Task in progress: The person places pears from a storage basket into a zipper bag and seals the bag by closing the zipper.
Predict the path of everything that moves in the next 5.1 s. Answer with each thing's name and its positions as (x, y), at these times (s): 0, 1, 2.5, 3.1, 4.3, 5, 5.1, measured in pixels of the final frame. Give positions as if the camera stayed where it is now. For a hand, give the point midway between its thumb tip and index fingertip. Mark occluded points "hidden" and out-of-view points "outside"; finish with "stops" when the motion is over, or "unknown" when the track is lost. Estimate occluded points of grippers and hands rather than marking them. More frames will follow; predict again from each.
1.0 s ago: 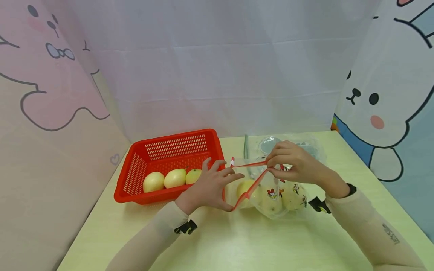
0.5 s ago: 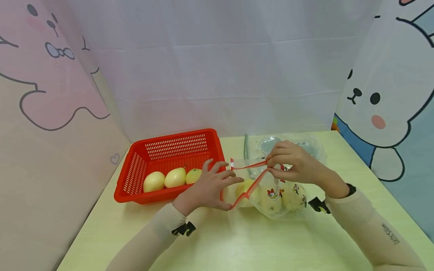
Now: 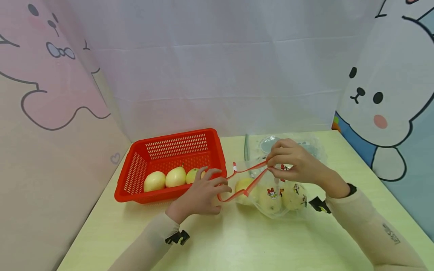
clear zipper bag with red seal: (269, 189) (269, 187) (254, 190) (253, 190) stops
left hand: (224, 199) (223, 193) (223, 164) (225, 163) (224, 145) (224, 133) (224, 132)
right hand: (269, 171) (275, 164) (278, 157) (280, 153) (271, 179) stops

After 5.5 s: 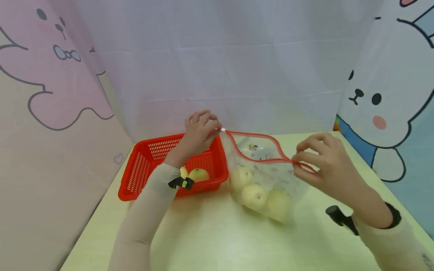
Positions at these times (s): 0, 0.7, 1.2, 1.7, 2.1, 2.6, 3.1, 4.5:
yellow pear: (241, 179) (236, 192) stops
left hand: (219, 132) (210, 149) (207, 154) (209, 155) (210, 155) (211, 155) (212, 157) (214, 157)
right hand: (294, 165) (309, 144) (298, 145) (298, 144) (286, 144) (252, 155) (224, 156) (222, 156)

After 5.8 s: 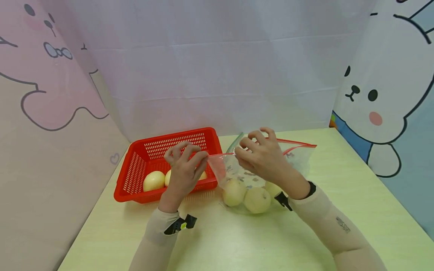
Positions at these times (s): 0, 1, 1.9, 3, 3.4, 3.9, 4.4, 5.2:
left hand: (207, 157) (204, 158) (202, 160) (198, 161) (198, 161) (202, 162) (224, 182) (231, 178)
right hand: (239, 152) (263, 150) (277, 151) (296, 147) (300, 147) (294, 150) (275, 178) (280, 176)

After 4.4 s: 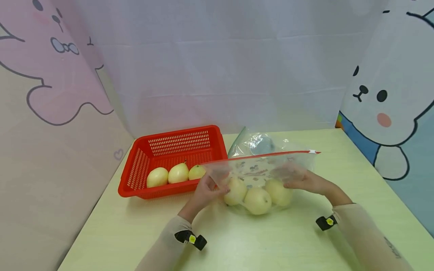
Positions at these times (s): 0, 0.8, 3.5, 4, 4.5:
clear zipper bag with red seal: (259, 181) (262, 177) (349, 193) (351, 192) (356, 193)
yellow pear: (235, 191) (236, 195) (336, 212) (334, 208) (334, 208)
left hand: (226, 179) (234, 175) (319, 194) (317, 196) (294, 183)

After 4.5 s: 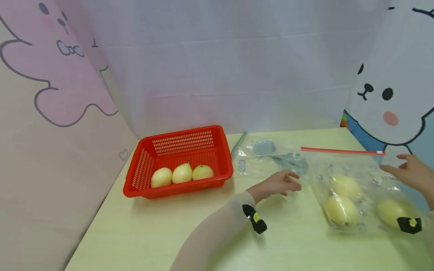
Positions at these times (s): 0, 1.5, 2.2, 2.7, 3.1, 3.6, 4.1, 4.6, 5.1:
clear zipper bag with green seal: (273, 157) (275, 153) (281, 139) (281, 141) (276, 146) (270, 157) (283, 159) (286, 162) (288, 165)
left hand: (299, 182) (260, 163) (266, 136) (248, 151) (229, 145) (246, 157) (262, 168) (259, 163) (252, 146)
right hand: (390, 162) (291, 160) (312, 134) (315, 135) (314, 141) (292, 175) (268, 138) (267, 142) (270, 149)

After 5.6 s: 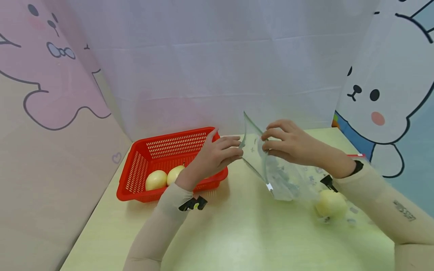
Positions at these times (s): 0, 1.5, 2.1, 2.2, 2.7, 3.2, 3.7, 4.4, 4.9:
clear zipper bag with green seal: (279, 167) (272, 174) (272, 174) (272, 174) (273, 176) (272, 175) (272, 175) (273, 176) (272, 179)
yellow pear: (199, 175) (199, 175) (199, 175) (199, 175) (202, 174) (202, 162) (212, 151) (233, 161) (243, 174)
left hand: (239, 157) (221, 176) (204, 164) (203, 165) (199, 172) (201, 163) (209, 158) (233, 165) (247, 176)
right hand: (266, 152) (270, 159) (271, 159) (271, 159) (272, 161) (271, 160) (269, 159) (267, 161) (266, 162)

